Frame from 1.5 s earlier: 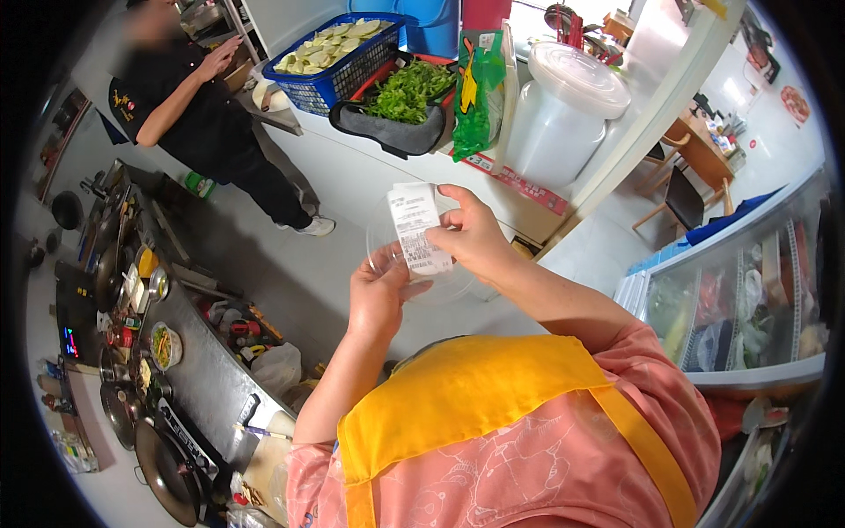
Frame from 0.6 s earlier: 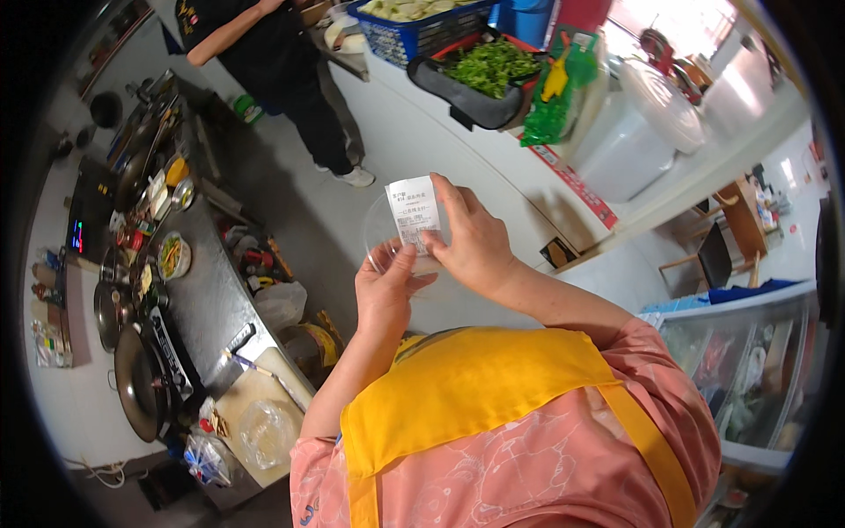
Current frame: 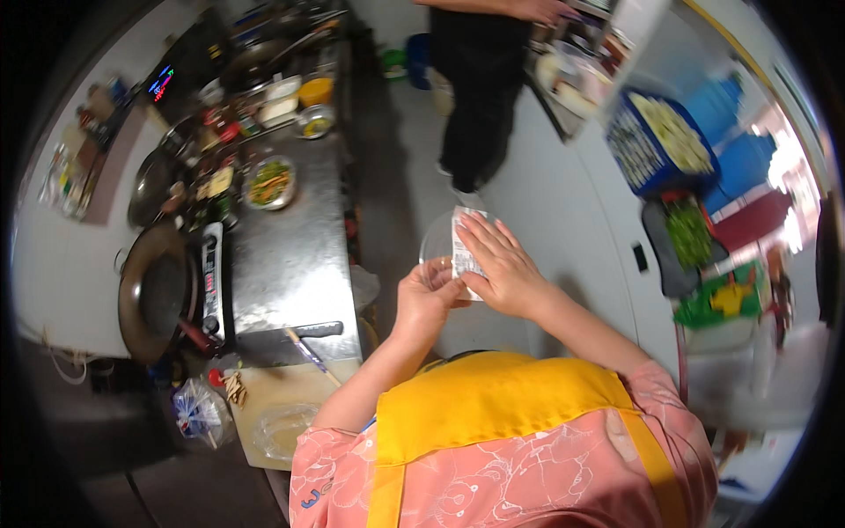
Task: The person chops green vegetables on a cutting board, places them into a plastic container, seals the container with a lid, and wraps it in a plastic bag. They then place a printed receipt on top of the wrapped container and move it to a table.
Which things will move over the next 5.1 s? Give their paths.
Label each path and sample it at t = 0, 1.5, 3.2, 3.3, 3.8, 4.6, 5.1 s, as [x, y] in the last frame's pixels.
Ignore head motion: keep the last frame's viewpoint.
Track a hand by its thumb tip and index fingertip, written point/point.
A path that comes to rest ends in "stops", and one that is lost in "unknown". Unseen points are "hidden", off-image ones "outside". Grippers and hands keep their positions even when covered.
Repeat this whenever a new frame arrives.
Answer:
clear round plastic lid: [459, 251] [270, 186] [296, 437] stops
white printed receipt: [466, 251] [259, 181] [281, 435] stops
round plastic container of greens: [269, 183] [277, 193] [306, 437] stops
chopsticks in purple wrapper: [312, 356] [312, 356] [312, 356] [312, 356] [312, 356] [274, 438] [297, 432]
left hand: [458, 278]/[455, 262] [275, 207]/[245, 215] [297, 447]/[266, 431] [299, 447]/[265, 433] [297, 450]/[270, 435] [300, 450]/[277, 448] [302, 451]/[294, 431]
right hand: [465, 277]/[461, 232] [271, 183]/[267, 168] [297, 414]/[299, 395] [286, 422]/[263, 398] [285, 399]/[282, 376] [290, 440]/[290, 430] [313, 423]/[308, 418]

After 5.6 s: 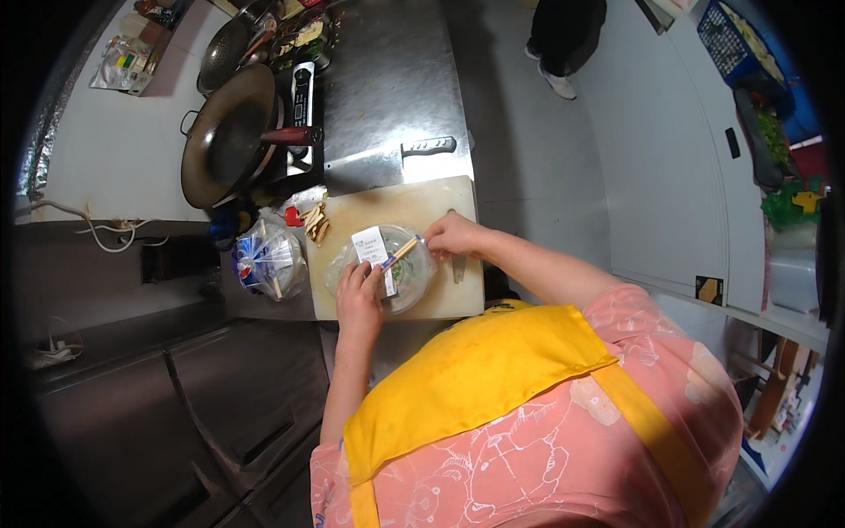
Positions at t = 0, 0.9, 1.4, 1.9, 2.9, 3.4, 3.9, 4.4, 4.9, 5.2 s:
clear plastic bag: [380, 268] [397, 261] [367, 269] [378, 267] [365, 269] [378, 268] [366, 273] [351, 289] [338, 273] [331, 292]
chopsticks in purple wrapper: [400, 253] [397, 257] [365, 272] [365, 283] [366, 278] [368, 277] [350, 283] [322, 293] stops
left hand: [376, 285]/[377, 269] [386, 277]/[385, 276] [390, 274]/[386, 267] [353, 266]/[361, 274] [329, 262]/[340, 252] [369, 282]/[368, 280] [346, 294]/[341, 298] [350, 284]/[350, 283] [324, 293]/[328, 285] [344, 294]/[347, 281]
right hand: [427, 247]/[426, 251] [449, 218]/[444, 218] [385, 274]/[380, 260] [403, 263]/[404, 258] [397, 274]/[389, 263] [407, 294]/[408, 290] [401, 287]/[394, 279] [378, 286]/[355, 277] [334, 308]/[309, 297] [363, 308]/[328, 295]

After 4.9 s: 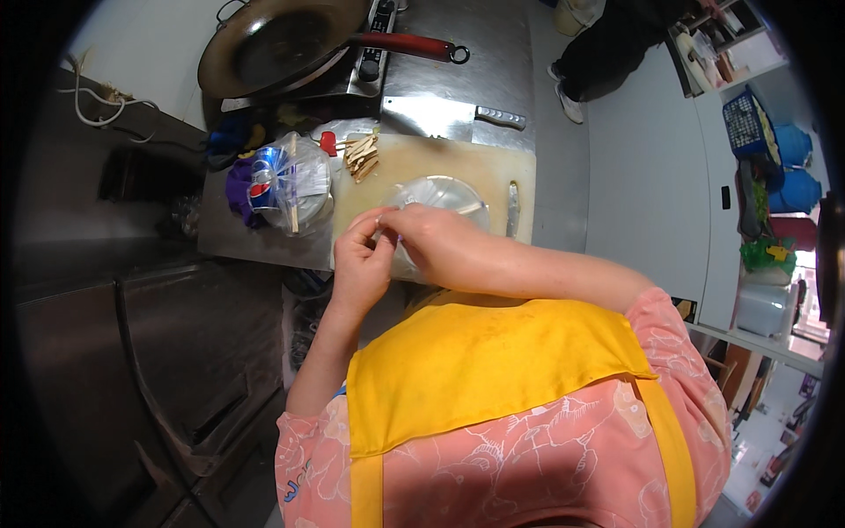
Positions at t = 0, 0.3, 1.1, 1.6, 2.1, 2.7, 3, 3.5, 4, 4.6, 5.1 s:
clear plastic bag: [436, 205] [443, 220] [441, 224] [442, 226] [443, 218] [444, 222] [435, 224] [438, 224] [436, 226] [424, 219] [423, 210]
left hand: [392, 228]/[399, 219] [433, 231]/[442, 216] [445, 212]/[453, 222] [424, 199]/[437, 207] [437, 236]/[437, 230] [440, 240]/[445, 224] [434, 259]/[439, 253] [408, 243]/[414, 251] [401, 239]/[407, 251] [414, 236]/[413, 238] [421, 223]/[422, 226]
right hand: [417, 245]/[386, 226] [470, 248]/[437, 223] [460, 204]/[454, 204] [464, 244]/[459, 238] [465, 200]/[461, 192] [438, 206]/[434, 207] [448, 185]/[448, 182] [449, 179]/[452, 185] [443, 191]/[439, 187] [430, 182]/[418, 147] [416, 227]/[392, 173]

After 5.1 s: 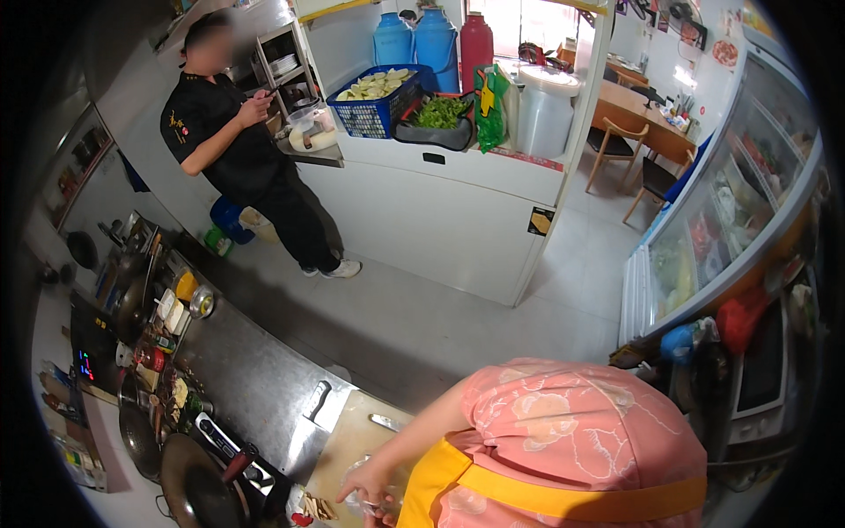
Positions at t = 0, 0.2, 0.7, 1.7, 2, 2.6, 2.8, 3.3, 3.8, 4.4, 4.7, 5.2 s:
clear round plastic lid: [378, 492] [378, 492] [378, 492] [378, 492] [378, 492] [378, 492] [378, 492] [380, 501] [380, 491] [593, 352] [665, 282] [682, 230]
white printed receipt: [372, 494] [372, 494] [372, 494] [372, 494] [372, 494] [372, 494] [372, 494] [377, 502] [364, 489] [592, 351] [664, 276] [683, 226]
round plastic container of greens: [374, 492] [374, 492] [374, 492] [374, 492] [374, 492] [374, 492] [374, 492] [386, 500] [384, 493] [590, 358] [662, 288] [680, 233]
clear plastic bag: [370, 490] [367, 490] [374, 491] [371, 500] [380, 490] [382, 492] [385, 492] [382, 502] [381, 492] [591, 353] [663, 284] [680, 231]
chopsticks in purple wrapper: hidden hidden hidden hidden hidden hidden hidden [380, 506] [374, 507] [574, 364] [650, 292] [672, 231]
bagged takeout bowl with Pepsi can: outside outside outside outside outside outside outside outside outside [445, 456] [552, 351] [614, 232]
left hand: [379, 494]/[383, 493] [378, 494]/[382, 493] [377, 516]/[382, 511] [373, 489]/[378, 483] [370, 486]/[366, 485] [377, 485]/[381, 481] [374, 487]/[375, 481] outside outside [416, 476]/[422, 483] [539, 347]/[545, 350] [609, 216]/[612, 216]
right hand: [378, 503]/[334, 498] [378, 506]/[337, 500] [371, 487]/[354, 486] [378, 489]/[356, 494] [385, 488]/[365, 488] [380, 490]/[381, 485] [387, 489]/[383, 485] [382, 500]/[391, 494] [385, 496]/[386, 491] [591, 341]/[599, 347] [662, 280]/[664, 290] [683, 225]/[686, 233]

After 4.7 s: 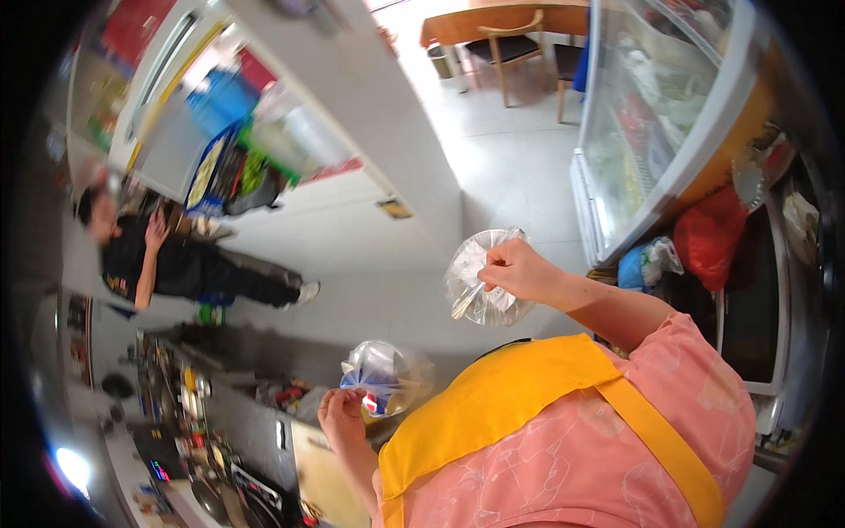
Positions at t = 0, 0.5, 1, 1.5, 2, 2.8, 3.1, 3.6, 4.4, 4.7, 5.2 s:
clear round plastic lid: [490, 276] [560, 148] [533, 41] [475, 2] outside outside outside outside outside outside outside
white printed receipt: [482, 269] [559, 141] [531, 36] outside outside outside outside outside outside outside outside
round plastic container of greens: [491, 281] [559, 149] [533, 41] [475, 1] outside outside outside outside outside outside outside
clear plastic bag: [488, 277] [559, 149] [534, 43] [475, 3] [425, 1] outside outside outside outside outside outside
chopsticks in purple wrapper: [473, 293] [547, 150] [525, 42] [475, 2] [425, 0] outside outside outside outside outside outside
bagged takeout bowl with Pepsi can: [383, 379] [464, 188] [470, 62] [429, 26] [384, 23] [345, 18] [356, 0] outside outside outside outside
left hand: [340, 393]/[344, 396] [438, 182]/[440, 182] [448, 53]/[451, 55] [408, 23]/[412, 23] [374, 25]/[376, 24] [338, 18]/[339, 17] [350, 1]/[350, 1] outside outside outside outside
right hand: [484, 274]/[496, 284] [562, 138]/[570, 149] [540, 39]/[540, 43] [484, 0]/[485, 1] outside outside outside outside outside outside outside

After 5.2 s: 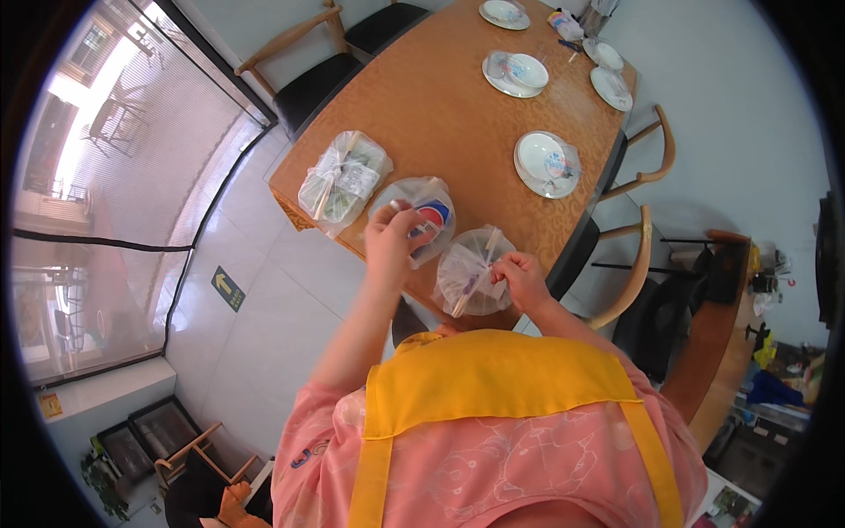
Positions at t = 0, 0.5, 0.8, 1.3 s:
white printed receipt: [471, 272] [482, 276] [488, 275] [474, 258]
left hand: [408, 210]/[410, 204] [318, 211]/[326, 216] [330, 213]/[336, 206] [323, 199]/[326, 195]
right hand: [497, 264]/[499, 276] [516, 276]/[522, 280] [510, 285]/[510, 295] [496, 273]/[498, 277]

